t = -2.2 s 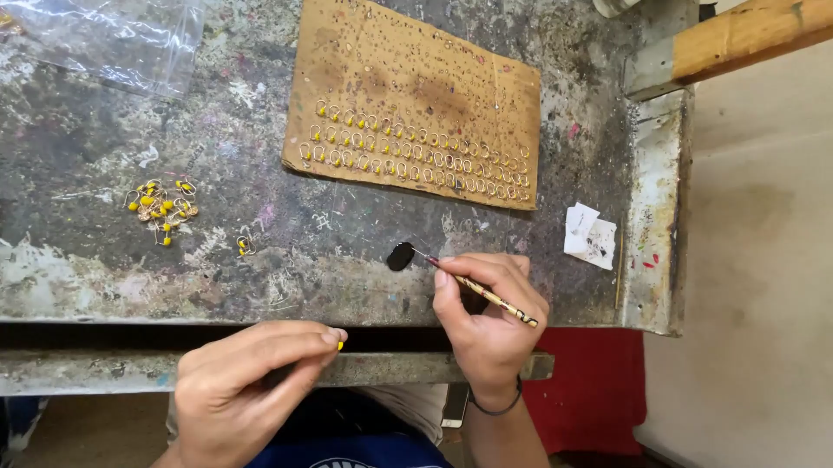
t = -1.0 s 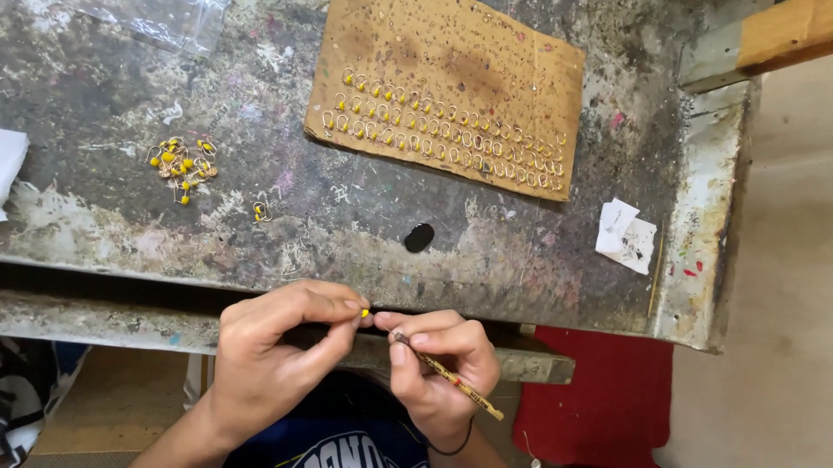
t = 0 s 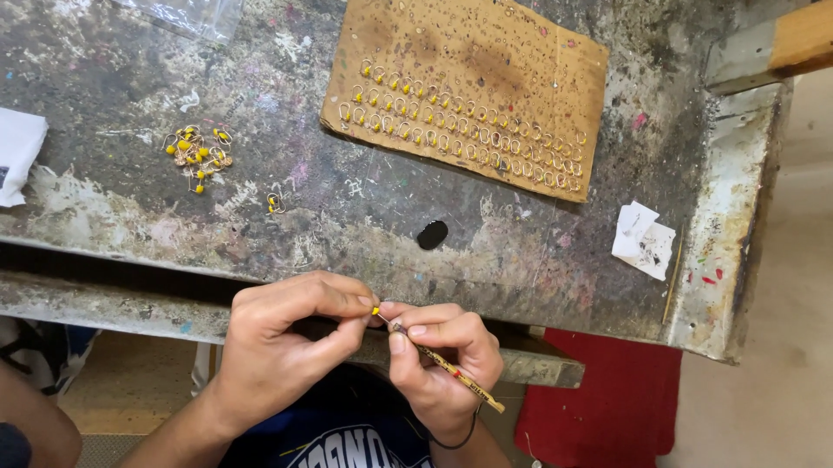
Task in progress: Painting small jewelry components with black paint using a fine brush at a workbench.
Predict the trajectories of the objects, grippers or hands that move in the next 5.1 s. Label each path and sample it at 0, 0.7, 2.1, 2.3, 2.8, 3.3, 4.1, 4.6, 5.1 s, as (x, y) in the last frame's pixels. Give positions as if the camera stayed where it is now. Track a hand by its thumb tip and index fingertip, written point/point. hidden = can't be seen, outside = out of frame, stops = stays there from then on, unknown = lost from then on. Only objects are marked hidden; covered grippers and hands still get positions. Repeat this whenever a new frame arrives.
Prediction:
fine paintbrush with yellow patterned handle: (445, 364) (442, 365) (533, 300) (517, 279) (515, 278) (456, 363) (448, 359) stops
right hand: (393, 331)/(419, 342) (393, 331)/(417, 341) (487, 260)/(490, 263) (474, 246)/(474, 248) (471, 245)/(472, 248) (408, 334)/(436, 340) (396, 332)/(419, 339) stops

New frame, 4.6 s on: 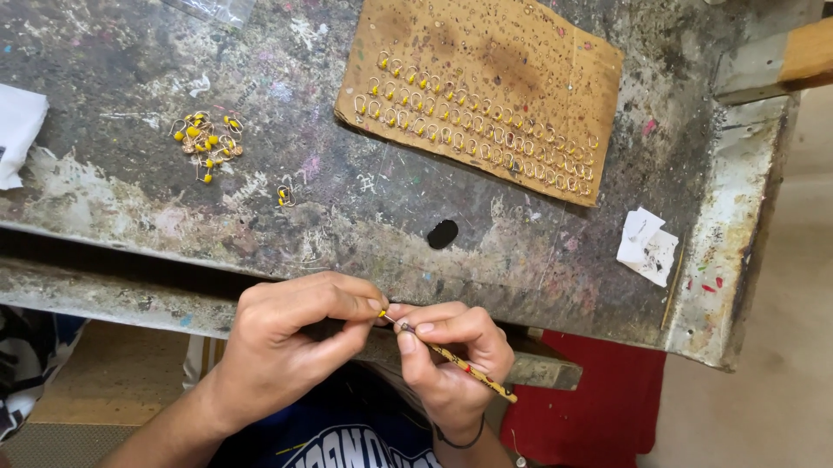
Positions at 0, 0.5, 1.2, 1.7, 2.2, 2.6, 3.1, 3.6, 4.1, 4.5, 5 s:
fine paintbrush with yellow patterned handle: (456, 360) (455, 359) (478, 369) (526, 290) (520, 285) (490, 378) (455, 357) stops
right hand: (401, 331)/(425, 337) (402, 331)/(426, 336) (434, 337)/(453, 341) (484, 250)/(486, 256) (480, 249)/(481, 252) (446, 349)/(461, 351) (405, 332)/(427, 339) stops

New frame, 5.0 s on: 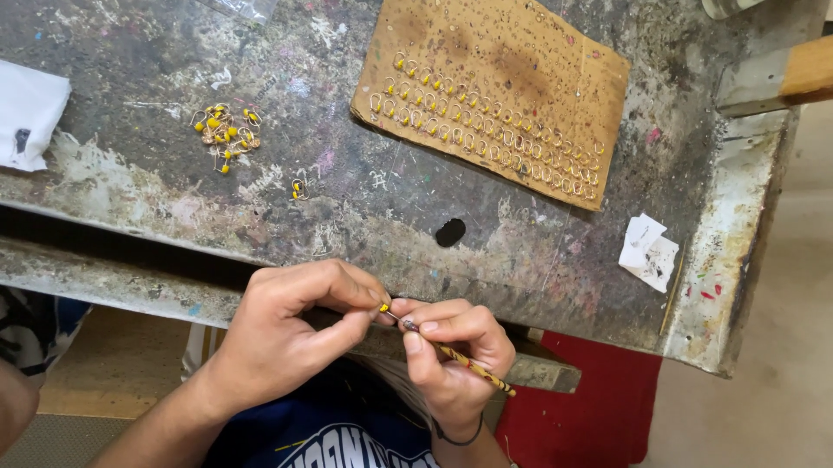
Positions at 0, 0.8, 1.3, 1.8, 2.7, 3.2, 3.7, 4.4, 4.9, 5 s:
fine paintbrush with yellow patterned handle: (457, 356) (457, 354) (530, 391) (664, 309) (640, 354) (677, 381) (602, 395) (535, 296) (535, 286) (536, 288)
gold earring hook with yellow bead: (384, 307) (384, 306) (386, 310) (579, 94) (583, 145) (587, 146) stops
gold earring hook with yellow bead: (297, 189) (297, 189) (297, 189) hidden hidden hidden (301, 190) (326, 219) (350, 259) (354, 266)
left hand: (372, 311)/(366, 316) (369, 309)/(366, 315) (373, 306)/(377, 320) (534, 127)/(542, 128) (577, 122)/(578, 134) (526, 60)/(506, 76) (295, 200)/(299, 178) (321, 225)/(322, 218) (362, 332)/(376, 330) (362, 329)/(375, 327)
right hand: (410, 332)/(430, 337) (409, 328)/(430, 335) (490, 357)/(514, 360) (657, 275)/(666, 284) (623, 316)/(635, 322) (675, 349)/(679, 356) (575, 362)/(589, 364) (499, 262)/(502, 266) stops

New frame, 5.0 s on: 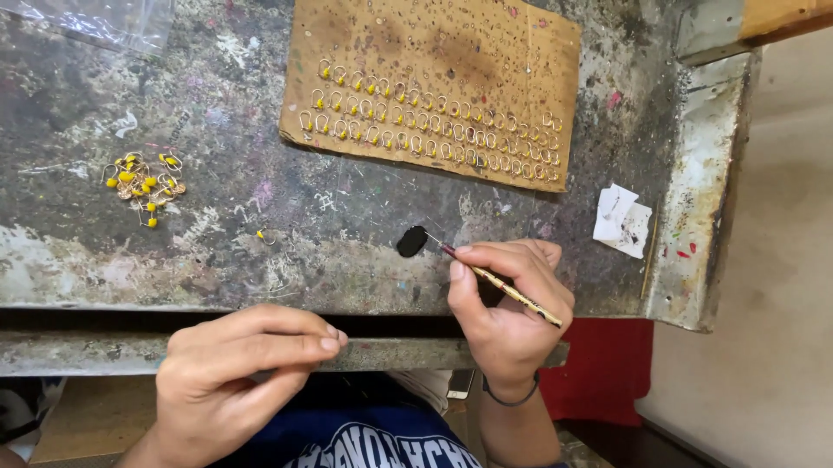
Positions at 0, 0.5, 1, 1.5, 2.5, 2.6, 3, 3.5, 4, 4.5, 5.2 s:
fine paintbrush with yellow patterned handle: (497, 282) (523, 374) (431, 371) (424, 366) (420, 369) (420, 368) (420, 368) (420, 370) (421, 370) (428, 369) (487, 286)
gold earring hook with yellow bead: (301, 294) (331, 318) (347, 321) stops
left hand: (319, 356)/(333, 353) (318, 319)/(322, 334) (333, 328)/(338, 332) (338, 322)/(334, 332) (337, 324)/(333, 335) (338, 323)/(331, 335) (337, 323)/(333, 334) (337, 323)/(333, 334) (336, 323)/(332, 334) (334, 323)/(333, 332) (324, 325)/(335, 338)
right hand: (459, 257)/(461, 260) (486, 342)/(500, 338) (380, 344)/(408, 353) (377, 343)/(400, 348) (371, 342)/(395, 350) (371, 342)/(394, 349) (372, 342)/(396, 349) (372, 343)/(395, 350) (373, 343)/(396, 349) (386, 343)/(407, 344) (447, 256)/(447, 259)

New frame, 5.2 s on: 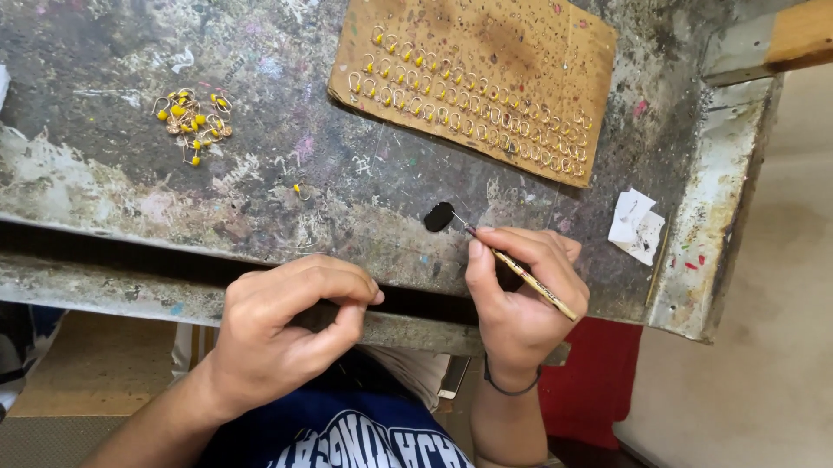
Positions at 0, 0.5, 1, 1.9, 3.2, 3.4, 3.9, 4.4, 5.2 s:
fine paintbrush with yellow patterned handle: (518, 269) (524, 272) (458, 344) (451, 341) (451, 342) (451, 342) (451, 342) (450, 342) (525, 274)
right hand: (481, 236)/(482, 239) (487, 238)/(489, 241) (413, 317)/(436, 324) (399, 312)/(424, 320) (401, 312)/(424, 320) (401, 312)/(424, 320) (401, 312)/(424, 319) (401, 314)/(424, 320) (481, 235)/(484, 241)

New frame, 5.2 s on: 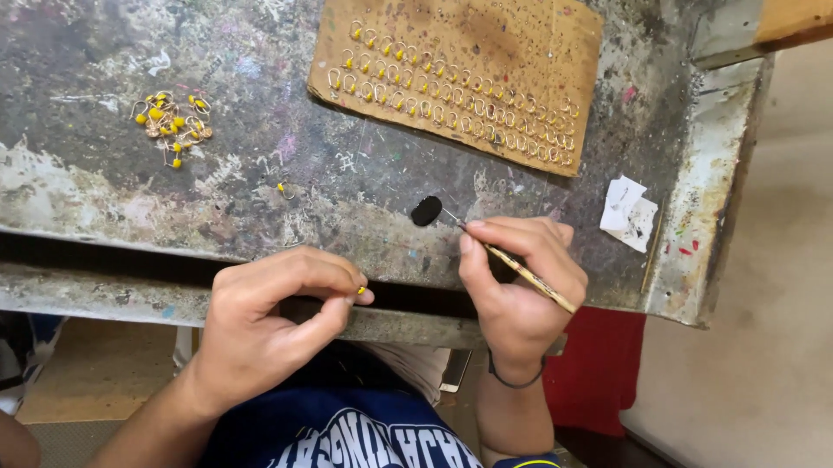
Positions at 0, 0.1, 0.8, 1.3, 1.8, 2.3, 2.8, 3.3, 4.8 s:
fine paintbrush with yellow patterned handle: (513, 264) (509, 260) (437, 348) (434, 333) (435, 333) (435, 333) (435, 335) (436, 335) (659, 302)
gold earring hook with yellow bead: (361, 290) (362, 290) (356, 298) (360, 294) (361, 293) (361, 292) (361, 293) (361, 293) (489, 232)
left hand: (349, 286)/(357, 298) (351, 286)/(355, 297) (345, 299)/(340, 304) (349, 295)/(345, 300) (349, 293)/(346, 299) (351, 293)/(346, 298) (350, 293)/(347, 299) (349, 294)/(345, 300) (468, 225)/(477, 237)
right hand: (469, 227)/(471, 233) (465, 224)/(466, 230) (393, 326)/(417, 329) (387, 317)/(409, 320) (386, 317)/(408, 319) (387, 316)/(409, 318) (388, 318)/(410, 320) (387, 318)/(409, 319) (644, 249)/(655, 265)

